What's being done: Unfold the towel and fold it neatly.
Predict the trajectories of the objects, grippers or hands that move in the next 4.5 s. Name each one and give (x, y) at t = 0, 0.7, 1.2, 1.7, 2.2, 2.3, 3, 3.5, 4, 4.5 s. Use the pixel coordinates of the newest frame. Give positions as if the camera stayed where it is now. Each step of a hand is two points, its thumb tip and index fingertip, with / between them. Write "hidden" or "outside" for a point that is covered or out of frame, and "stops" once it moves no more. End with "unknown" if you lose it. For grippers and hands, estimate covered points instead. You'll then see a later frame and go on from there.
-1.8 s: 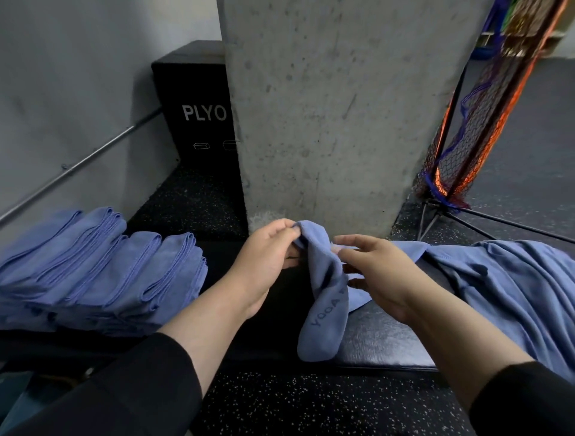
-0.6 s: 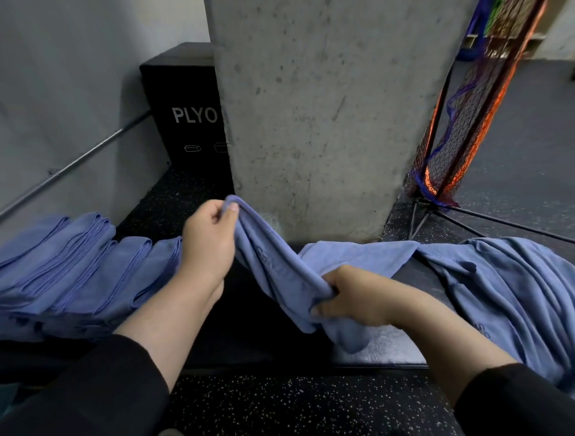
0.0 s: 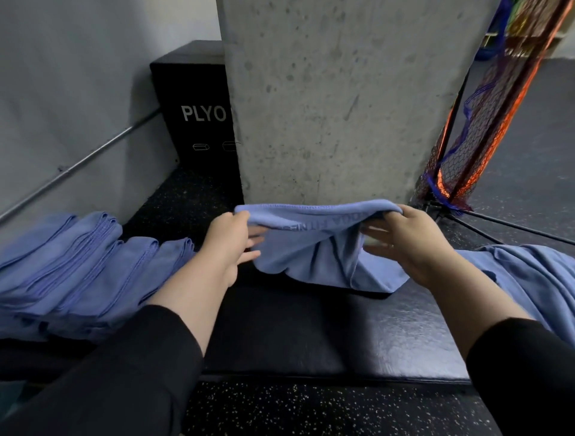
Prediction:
blue yoga fitness towel: (319, 243) (320, 203) (320, 226) (317, 300) (314, 338) (315, 351) (307, 309) (310, 331) (316, 323) (312, 324)
left hand: (244, 214)/(251, 213) (241, 178)/(252, 181) (238, 201)/(238, 221) (246, 307)/(243, 319) (231, 372)/(220, 386) (232, 390)/(222, 402) (253, 285)/(248, 297) (253, 300)/(262, 284) (286, 311)/(283, 287) (289, 300)/(283, 287)
right hand: (383, 215)/(366, 214) (400, 193)/(399, 171) (398, 229)/(404, 234) (404, 349)/(385, 328) (413, 380)/(429, 376) (415, 402)/(429, 395) (353, 290)/(364, 300) (350, 289)/(357, 296) (374, 275)/(380, 276) (343, 281)/(335, 285)

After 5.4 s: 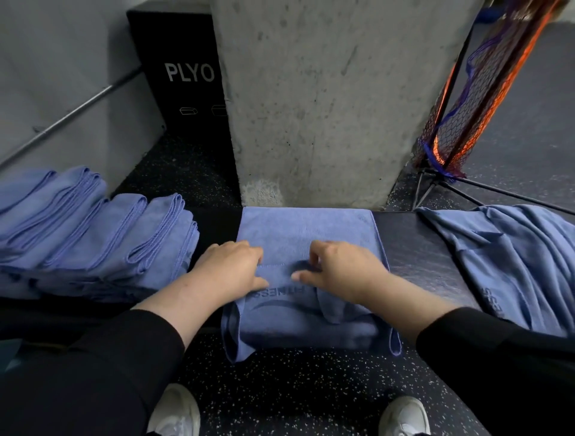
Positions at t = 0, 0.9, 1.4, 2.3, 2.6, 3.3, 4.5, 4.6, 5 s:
blue yoga fitness towel: (304, 280) (314, 259) (318, 294) (314, 284) (317, 286) (316, 277) (452, 294) (446, 332) (392, 339)
left hand: (271, 281)/(258, 263) (250, 204)/(243, 218) (258, 247)/(246, 260) (251, 219)/(242, 231) (255, 216)/(247, 220) (250, 207)/(254, 209) outside/(72, 18) (39, 38)/(102, 66) (165, 194)/(165, 206)
right hand: (295, 275)/(317, 264) (368, 219)/(373, 227) (359, 255)/(369, 266) (371, 220)/(374, 230) (369, 220)/(375, 225) (372, 217)/(384, 216) unknown

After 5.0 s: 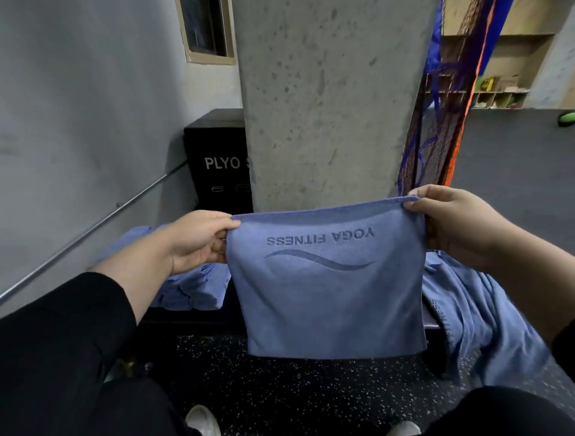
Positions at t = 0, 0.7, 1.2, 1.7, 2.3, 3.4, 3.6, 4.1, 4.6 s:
blue yoga fitness towel: (331, 279) (315, 282) (318, 282) (320, 273) (318, 275) (321, 287) (321, 284) (318, 285) (317, 274)
left hand: (239, 225)/(240, 229) (287, 300)/(287, 278) (281, 298)/(278, 287) (298, 295)/(298, 294) (269, 296)/(259, 301) (275, 255)/(268, 249) (292, 263)/(291, 252) (301, 285)/(303, 275) (301, 285)/(301, 277)
right hand: (405, 204)/(405, 204) (333, 296)/(335, 275) (366, 321)/(360, 302) (366, 289)/(368, 289) (378, 299)/(374, 301) (363, 270)/(378, 269) (346, 264)/(348, 260) (336, 290)/(329, 273) (337, 281)/(340, 271)

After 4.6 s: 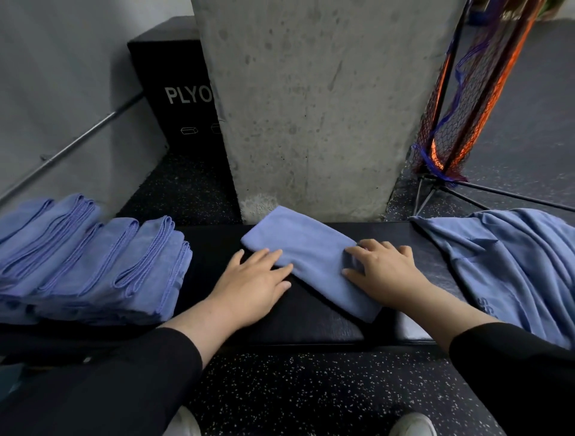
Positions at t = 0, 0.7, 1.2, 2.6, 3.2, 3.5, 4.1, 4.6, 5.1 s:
blue yoga fitness towel: (313, 259) (307, 270) (304, 265) (294, 290) (295, 284) (294, 285) (292, 280) (293, 280) (294, 273)
left hand: (289, 280)/(291, 263) (284, 260)/(286, 241) (313, 310)/(309, 281) (263, 267)/(260, 278) (278, 267)/(282, 255) (278, 288)/(279, 255) (283, 320)/(283, 282) (271, 271)/(261, 277) (284, 290)/(275, 251)
right hand: (342, 269)/(346, 252) (342, 303)/(332, 295) (352, 309)/(343, 299) (318, 271)/(334, 283) (308, 246)/(319, 246) (306, 293)/(306, 260) (315, 301)/(312, 291) (311, 279)/(319, 272) (310, 286)/(309, 256)

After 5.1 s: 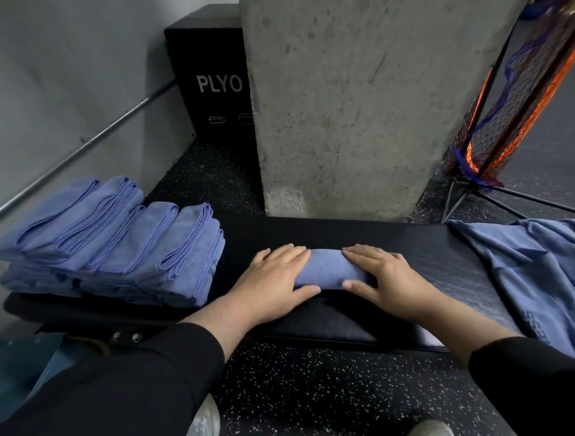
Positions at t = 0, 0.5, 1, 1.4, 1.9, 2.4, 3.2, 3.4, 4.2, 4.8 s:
blue yoga fitness towel: (327, 269) (322, 258) (277, 251) (240, 261) (225, 263) (220, 249) (238, 258) stops
blue yoga fitness towel: (532, 274) (532, 274) (532, 274) (532, 274) (532, 274) (532, 274) outside outside (459, 307) (353, 288)
left hand: (317, 285)/(308, 245) (312, 277)/(299, 250) (265, 261)/(266, 265) (231, 288)/(220, 279) (215, 314)/(220, 294) (227, 276)/(233, 269) (407, 256)/(402, 255) (415, 261)/(409, 261) (393, 245)/(389, 242) (293, 239)/(305, 243)
right hand: (345, 283)/(342, 252) (337, 241)/(343, 235) (293, 234)/(288, 233) (253, 241)/(256, 245) (238, 250)/(259, 228) (249, 243)/(243, 234) (529, 273)/(540, 266) (538, 282)/(544, 283) (402, 223)/(403, 233) (349, 246)/(356, 241)

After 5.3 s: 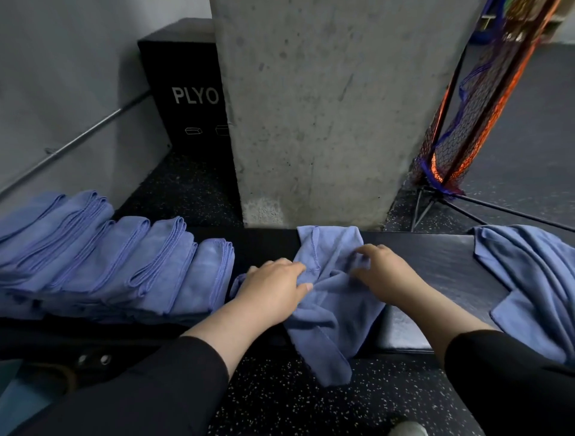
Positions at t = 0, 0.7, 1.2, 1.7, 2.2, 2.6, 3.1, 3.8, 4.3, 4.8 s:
blue yoga fitness towel: (331, 297) (340, 279) (331, 283) (335, 263) (337, 259) (341, 239) (346, 214) (345, 260) (361, 283) (372, 334)
left hand: (311, 281)/(303, 269) (295, 228)/(306, 229) (292, 261)/(291, 252) (267, 227)/(272, 215) (318, 285)/(305, 271) (282, 233)/(285, 233) (271, 207)/(282, 212) (272, 269)/(260, 280) (284, 292)/(265, 304) (287, 325)/(274, 338)
right hand: (353, 270)/(357, 253) (371, 216)/(376, 219) (359, 264)/(365, 267) (365, 239)/(364, 246) (349, 289)/(351, 274) (372, 258)/(383, 254) (407, 219)/(400, 213) (415, 306)/(411, 299) (415, 299)/(420, 294) (425, 309)/(425, 316)

